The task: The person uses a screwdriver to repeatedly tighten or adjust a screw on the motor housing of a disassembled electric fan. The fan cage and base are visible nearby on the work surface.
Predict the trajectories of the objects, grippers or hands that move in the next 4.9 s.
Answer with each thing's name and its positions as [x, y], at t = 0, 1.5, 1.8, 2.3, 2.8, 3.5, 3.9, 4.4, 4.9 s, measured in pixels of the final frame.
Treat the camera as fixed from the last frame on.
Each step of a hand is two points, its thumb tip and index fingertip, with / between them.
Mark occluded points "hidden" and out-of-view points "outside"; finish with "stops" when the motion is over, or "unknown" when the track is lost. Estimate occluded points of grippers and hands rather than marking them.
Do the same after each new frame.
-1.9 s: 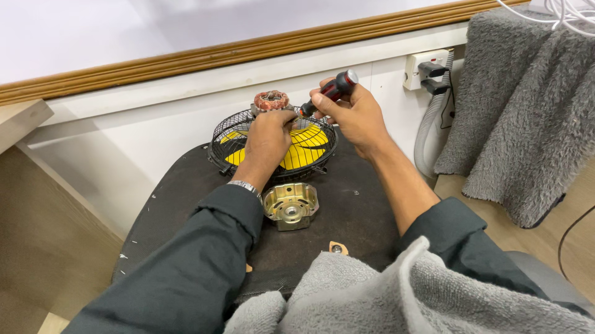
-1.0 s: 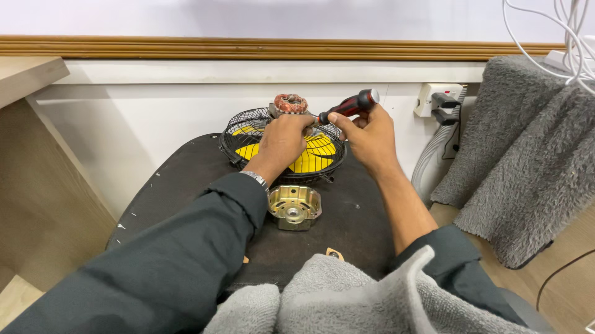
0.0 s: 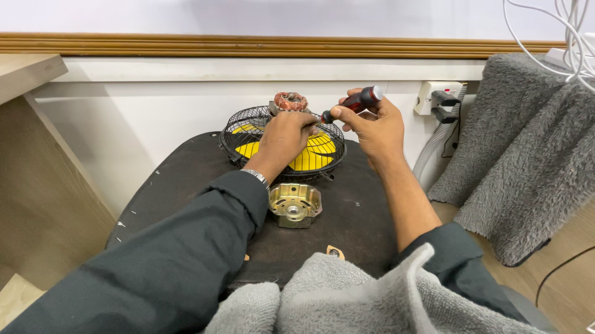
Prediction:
right hand: [336, 109]/[349, 94] [338, 110]/[348, 103] [337, 112]/[352, 93] [338, 108]/[345, 101] [340, 110]/[353, 97] [348, 103]/[349, 94] stops

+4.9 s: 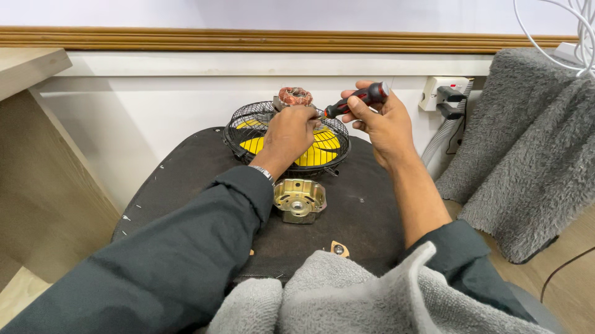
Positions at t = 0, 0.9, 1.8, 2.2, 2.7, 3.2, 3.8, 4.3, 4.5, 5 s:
right hand: [354, 99]/[358, 87] [349, 101]/[351, 89] [348, 104]/[350, 90] [348, 106]/[349, 89] [345, 107]/[350, 88] [337, 110]/[348, 97] [340, 107]/[345, 99] [339, 110]/[346, 105] [341, 108]/[346, 98] [342, 109]/[348, 96]

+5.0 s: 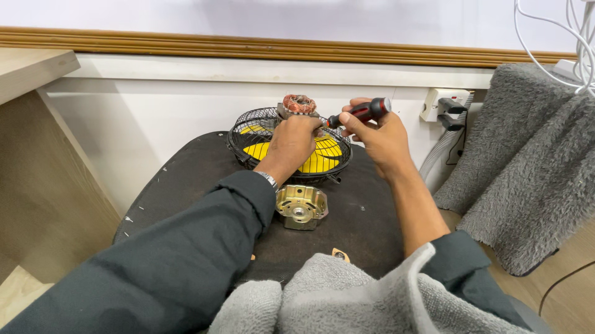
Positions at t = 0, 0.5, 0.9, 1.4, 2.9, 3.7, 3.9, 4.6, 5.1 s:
right hand: [345, 117]/[351, 104] [350, 115]/[359, 102] [349, 115]/[356, 110] [349, 111]/[354, 109] [348, 113]/[356, 111] [350, 110]/[357, 109] [351, 113]/[356, 109] [344, 116]/[341, 117] [355, 114]/[357, 109]

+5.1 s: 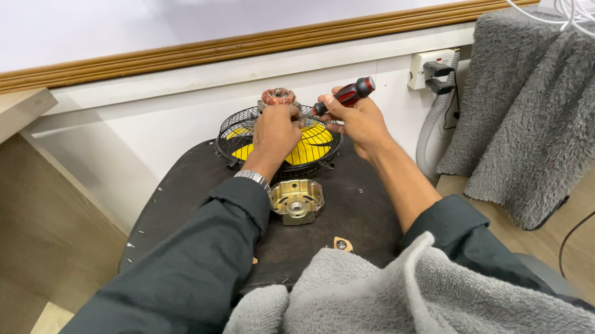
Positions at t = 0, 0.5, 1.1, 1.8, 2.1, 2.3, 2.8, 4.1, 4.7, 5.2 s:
right hand: [329, 100]/[332, 94] [326, 98]/[333, 85] [333, 94]/[336, 81] [330, 89]/[343, 88] [327, 92]/[337, 84] [331, 89]/[340, 86] [331, 86]/[337, 86] [329, 93]/[340, 87] [327, 90]/[333, 94] [326, 89]/[334, 97]

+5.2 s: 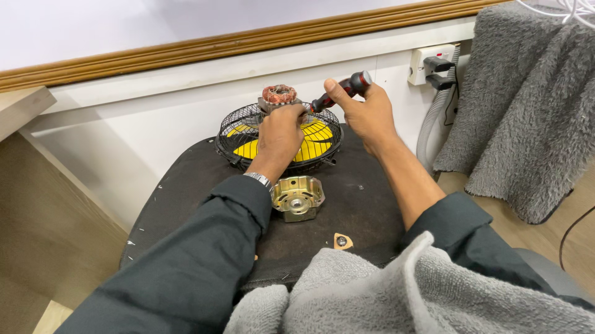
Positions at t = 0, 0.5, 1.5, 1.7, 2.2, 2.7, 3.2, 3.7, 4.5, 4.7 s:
red and black screwdriver: [332, 96] [332, 98] [329, 84] [334, 89] [332, 97] [303, 98] [325, 95] [316, 96] [333, 83] [326, 84]
black caged fan with yellow blades and exposed motor: [280, 132] [280, 132] [279, 132] [279, 133] [277, 132] [270, 140] [271, 133] stops
left hand: [301, 117]/[304, 114] [304, 117]/[306, 113] [296, 116]/[300, 107] [296, 116]/[302, 111] [291, 119]/[295, 112] [263, 120]/[258, 112] [281, 126]/[245, 113] [239, 115]/[233, 124] [286, 111]/[290, 106] [290, 112]/[292, 107]
right hand: [328, 86]/[336, 93] [328, 86]/[335, 90] [324, 73]/[335, 78] [331, 78]/[337, 81] [330, 92]/[331, 97] [301, 95]/[301, 97] [326, 87]/[323, 92] [317, 90]/[316, 93] [334, 78]/[337, 82] [324, 84]/[329, 80]

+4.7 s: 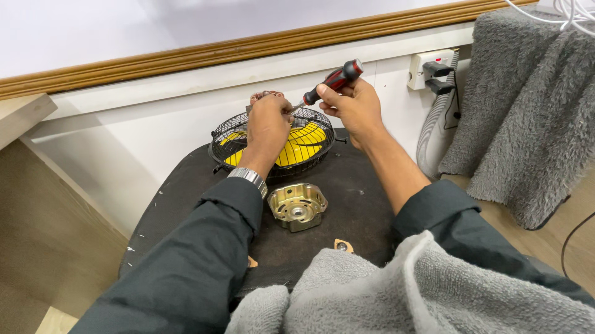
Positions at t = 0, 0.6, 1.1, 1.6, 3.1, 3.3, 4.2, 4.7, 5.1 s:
red and black screwdriver: [324, 89] [315, 97] [319, 93] [321, 96] [313, 96] [315, 97] [318, 96] [318, 98] [312, 98]
right hand: [321, 89]/[326, 86] [318, 98]/[321, 85] [315, 87]/[323, 85] [311, 96]/[322, 103] [319, 95]/[322, 84] [314, 95]/[324, 90] [315, 98]/[326, 92] [314, 101]/[322, 97] [306, 103]/[314, 90]

